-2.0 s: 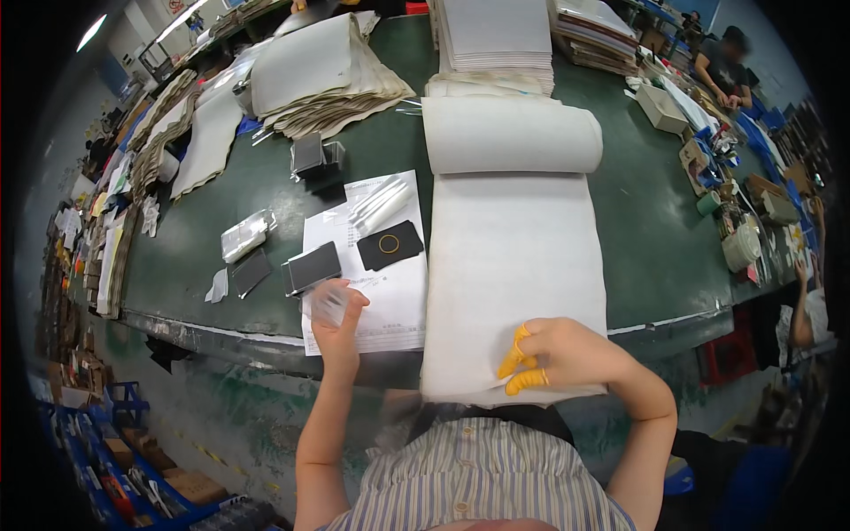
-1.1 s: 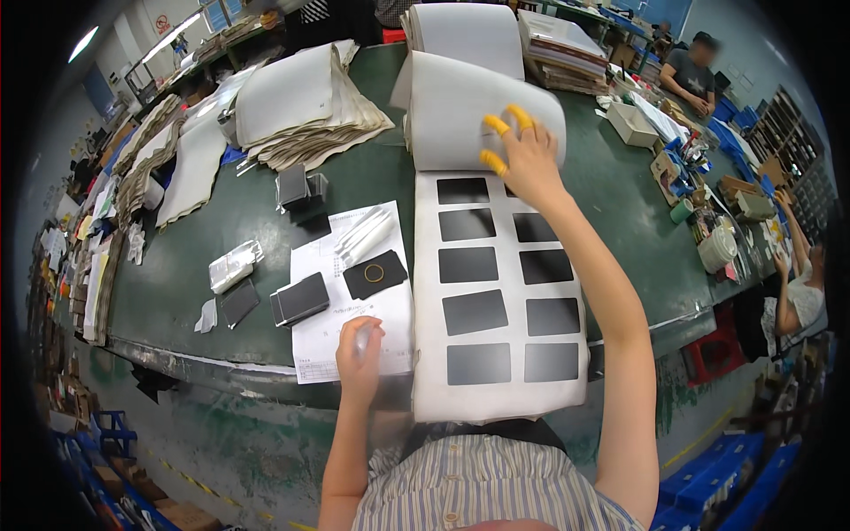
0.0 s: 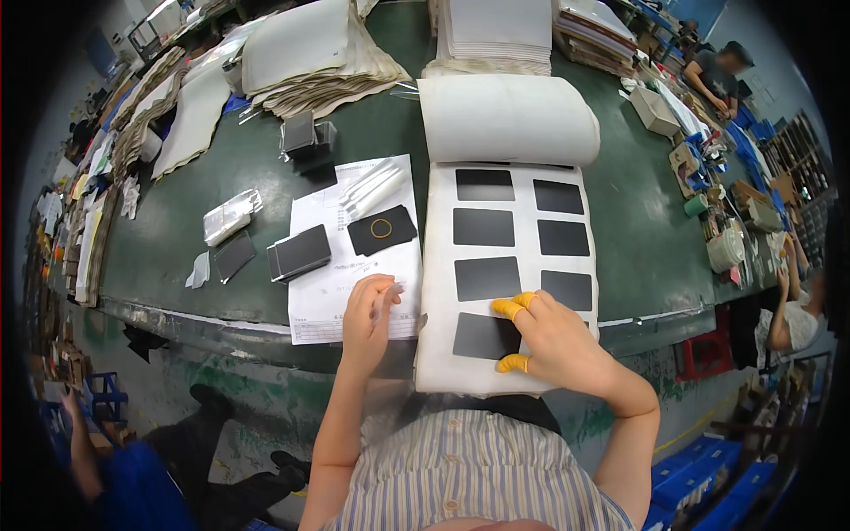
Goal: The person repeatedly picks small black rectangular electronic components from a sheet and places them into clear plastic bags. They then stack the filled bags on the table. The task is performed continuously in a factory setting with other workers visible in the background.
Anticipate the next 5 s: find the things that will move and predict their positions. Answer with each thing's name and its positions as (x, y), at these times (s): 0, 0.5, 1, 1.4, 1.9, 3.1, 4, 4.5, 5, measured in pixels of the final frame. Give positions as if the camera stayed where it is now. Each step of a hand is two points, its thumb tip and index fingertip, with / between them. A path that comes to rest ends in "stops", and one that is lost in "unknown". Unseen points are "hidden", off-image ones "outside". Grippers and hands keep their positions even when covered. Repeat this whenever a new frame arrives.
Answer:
bunch of clear plastic bags: (379, 300) (383, 293) (367, 249) (438, 239) (447, 261) (372, 213) (455, 283) (432, 251) (434, 256)
black rectangular card: (486, 337) (503, 316) (507, 256) (548, 243) (528, 261) (428, 234) (479, 285) stops
black rectangular card: (487, 277) (487, 277) (487, 277) (487, 277) (487, 277) (487, 276) (551, 233) (549, 224) (532, 255)
left hand: (390, 295)/(396, 288) (402, 287)/(404, 284) (391, 253)/(394, 248) (469, 266)/(463, 248) (475, 288)/(468, 266) (414, 223)/(404, 210) (476, 277)/(472, 272) (450, 246)/(463, 244) (470, 292)/(458, 271)
right hand: (509, 361)/(507, 307) (526, 332)/(525, 281) (541, 238)/(533, 211) (578, 246)/(601, 214) (559, 273)/(580, 240) (509, 305)/(512, 254) (589, 235)/(569, 234) (573, 250)/(573, 222) (565, 272)/(565, 242)

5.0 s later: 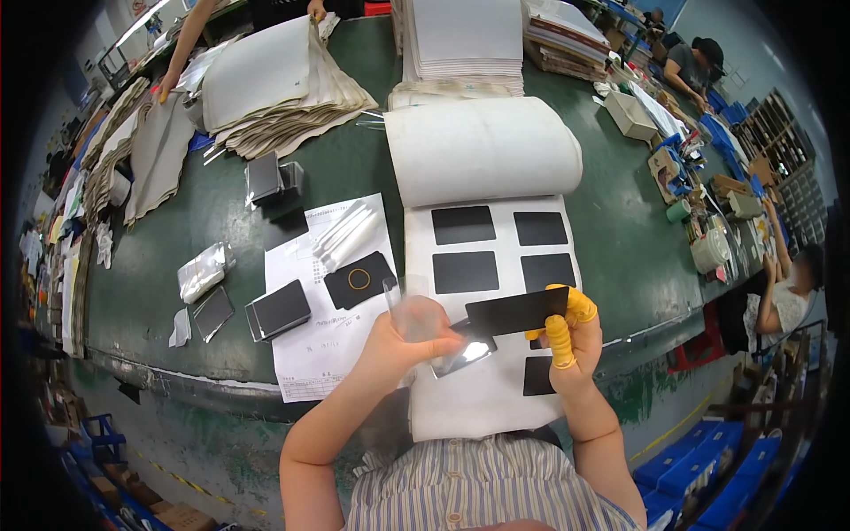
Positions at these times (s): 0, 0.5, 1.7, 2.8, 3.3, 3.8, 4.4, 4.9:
bunch of clear plastic bags: (416, 312) (421, 317) (387, 312) (412, 305) (429, 312) (428, 312) (427, 311) (399, 298)
black rectangular card: (518, 312) (485, 319) (466, 347) (466, 347) (466, 347) hidden hidden hidden
black rectangular card: (538, 337) hidden (556, 330) (551, 297) (517, 316) (484, 339) (462, 348) (463, 348)
black rectangular card: (541, 376) (541, 376) (541, 376) (541, 376) (541, 376) (541, 376) (553, 374) (555, 363)
left hand: (456, 347)/(442, 325) (456, 347)/(448, 325) (421, 304)/(428, 299) (447, 330)/(438, 315) (459, 348)/(450, 326) (457, 342)/(449, 314) (457, 340)/(447, 320) (434, 308)/(433, 297)
right hand: (553, 323)/(551, 291) (515, 323)/(513, 294) (564, 350)/(571, 304) (583, 307)/(569, 288) (552, 324)/(543, 297) (507, 342)/(513, 298) (559, 405)/(579, 347) (580, 368)/(585, 349)

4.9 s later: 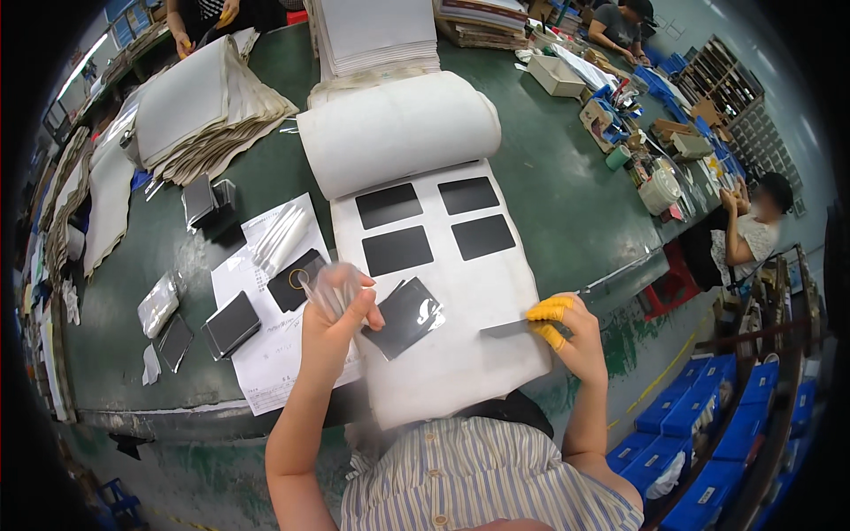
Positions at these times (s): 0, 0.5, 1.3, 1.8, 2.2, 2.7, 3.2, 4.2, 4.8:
bunch of clear plastic bags: (333, 288) (340, 288) (351, 292) (368, 300) (347, 298) (328, 285) (357, 302) (320, 282) (337, 285)
black rectangular card: (511, 327) (483, 286) (432, 273) (437, 271) (406, 307) (401, 323) stops
black rectangular card: (482, 236) (482, 236) (482, 236) (482, 236) (482, 236) (482, 236) (481, 236) (463, 276) (423, 227)
left hand: (368, 291)/(367, 281) (365, 298)/(373, 298) (392, 316)/(387, 298) (405, 330)/(394, 309) (390, 325)/(378, 299) (373, 301)/(359, 286) (380, 296)/(376, 286) (354, 289)/(353, 273) (362, 292)/(372, 292)
right hand: (538, 326)/(538, 306) (517, 289)/(512, 260) (476, 272)/(471, 233) (482, 276)/(487, 227) (440, 301)/(430, 258) (458, 277)/(454, 231) (494, 259)/(494, 211) (486, 262)/(484, 238) (472, 232)/(459, 230)

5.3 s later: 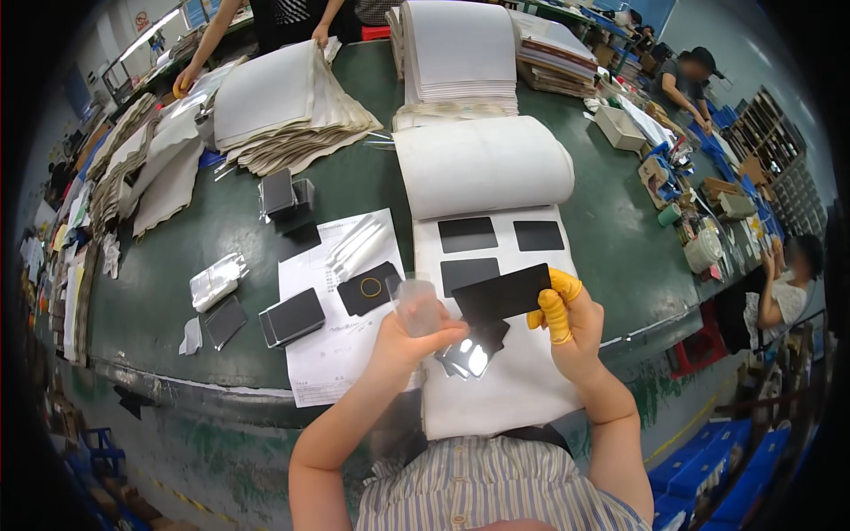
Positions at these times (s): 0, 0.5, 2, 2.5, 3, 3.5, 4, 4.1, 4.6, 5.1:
large white cover sheet: (483, 166) (483, 166) (483, 166) (483, 166) (483, 166) (483, 166) (483, 166) (483, 166) (486, 133) (485, 167)
bunch of clear plastic bags: (417, 305) (418, 304) (410, 298) (411, 302) (421, 305) (417, 296) (415, 292) (426, 294) (439, 307) (429, 299)
black rectangular card: (502, 295) (467, 333) (472, 345) (472, 345) (472, 345) hidden hidden hidden hidden hidden
black rectangular card: (469, 275) (469, 275) (503, 269) (513, 286) (494, 309) (463, 324) (462, 322) (472, 323) (469, 347) (469, 347)
left hand: (460, 336)/(446, 322) (456, 326)/(448, 314) (427, 298)/(439, 304) (455, 325)/(443, 322) (458, 333)/(449, 320) (453, 321)/(444, 302) (449, 316)/(442, 297) (454, 318)/(447, 298) (454, 314)/(451, 301) (447, 306)/(447, 298)
right hand: (540, 297)/(535, 272) (496, 321)/(491, 291) (527, 274)/(512, 284) (531, 296)/(525, 285) (510, 310)/(513, 299) (481, 333)/(480, 283) (490, 313)/(487, 293) (495, 285)/(491, 264) (476, 236)/(475, 194) (487, 262)/(492, 223)

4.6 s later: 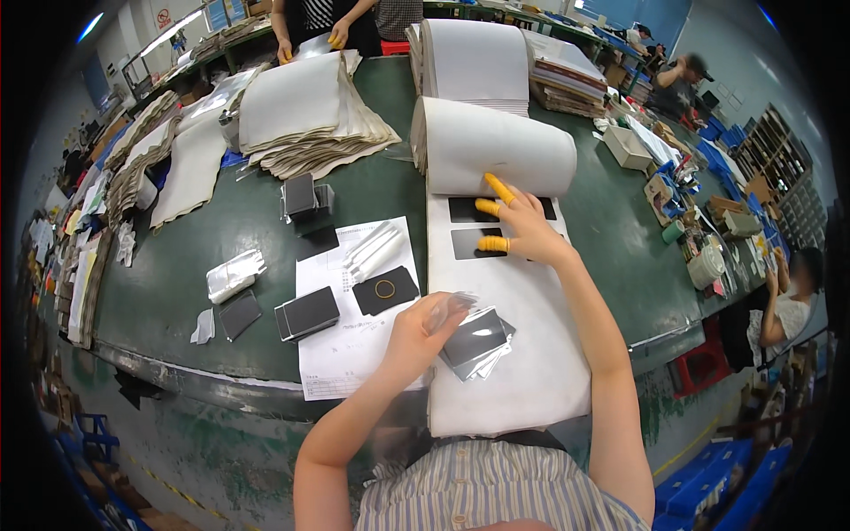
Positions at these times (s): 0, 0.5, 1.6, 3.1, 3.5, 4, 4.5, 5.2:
large white cover sheet: (497, 149) (495, 180) stops
bunch of clear plastic bags: (448, 311) (439, 302) (414, 293) (427, 304) (430, 311) (429, 312) (431, 304) (419, 292)
black rectangular card: (477, 243) (478, 248) (478, 291) (485, 287) (483, 297) (484, 297) (483, 304) (459, 314)
left hand: (462, 317)/(460, 305) (456, 309)/(455, 302) (437, 302)/(442, 276) (460, 327)/(451, 319) (463, 334)/(455, 321) (462, 332)/(451, 320) (459, 321)/(453, 308) (450, 310)/(444, 291)
right hand: (484, 246)/(485, 206) (494, 272)/(500, 235) (506, 294)/(497, 266) (516, 288)/(514, 255) (485, 315)/(498, 257) (501, 289)/(497, 259) (509, 287)/(503, 258) (503, 298)/(496, 277)

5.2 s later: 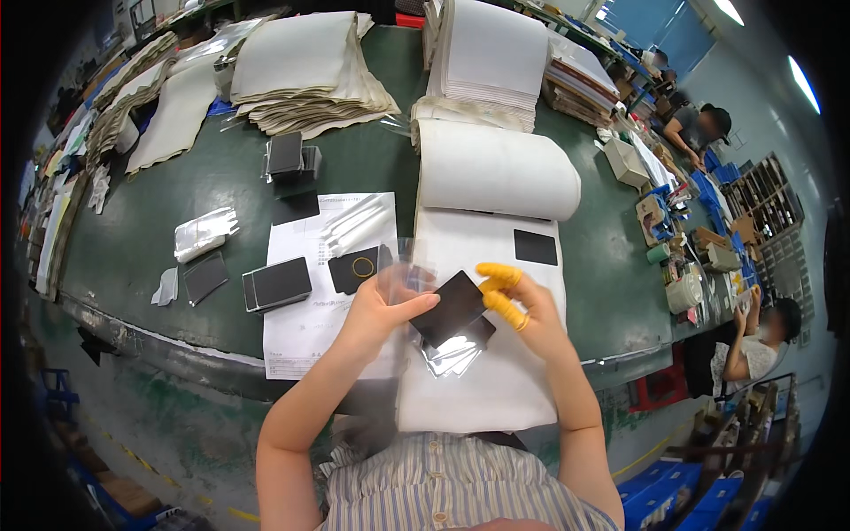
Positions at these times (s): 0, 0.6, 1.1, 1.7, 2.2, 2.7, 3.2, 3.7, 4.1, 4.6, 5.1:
large white cover sheet: (498, 171) (498, 171) (498, 171) (498, 171) (498, 171) (498, 171) (498, 171) (498, 171) (498, 171) (510, 155) (501, 158)
bunch of clear plastic bags: (404, 276) (431, 303) (439, 305) (414, 273) (418, 288) (415, 287) (420, 285) (418, 286) (384, 264) (257, 252) (193, 261)
black rectangular card: (446, 307) (457, 342) (457, 342) (457, 342) (457, 342) (457, 342) (457, 342) hidden hidden hidden hidden
black rectangular card: (535, 247) (537, 257) (533, 264) (502, 275) (512, 259) (509, 300) (488, 300) (454, 317) (449, 343) stops
left hand: (435, 300)/(430, 278) (446, 306)/(446, 293) (452, 316)/(452, 309) (444, 311)/(444, 285) (437, 304)/(443, 300) (447, 326)/(438, 304) (448, 321)/(441, 304) (450, 309)/(442, 288) (408, 261)/(407, 252) (265, 240)/(281, 237) (209, 297)/(190, 253)
right hand: (491, 295)/(487, 272) (545, 279)/(561, 249) (541, 291)/(564, 257) (538, 259)/(528, 261) (548, 265)/(538, 255) (549, 306)/(550, 284) (520, 295)/(526, 270) (488, 316)/(484, 289) (502, 293)/(501, 265) (495, 217)/(495, 197) (488, 226)/(494, 203)

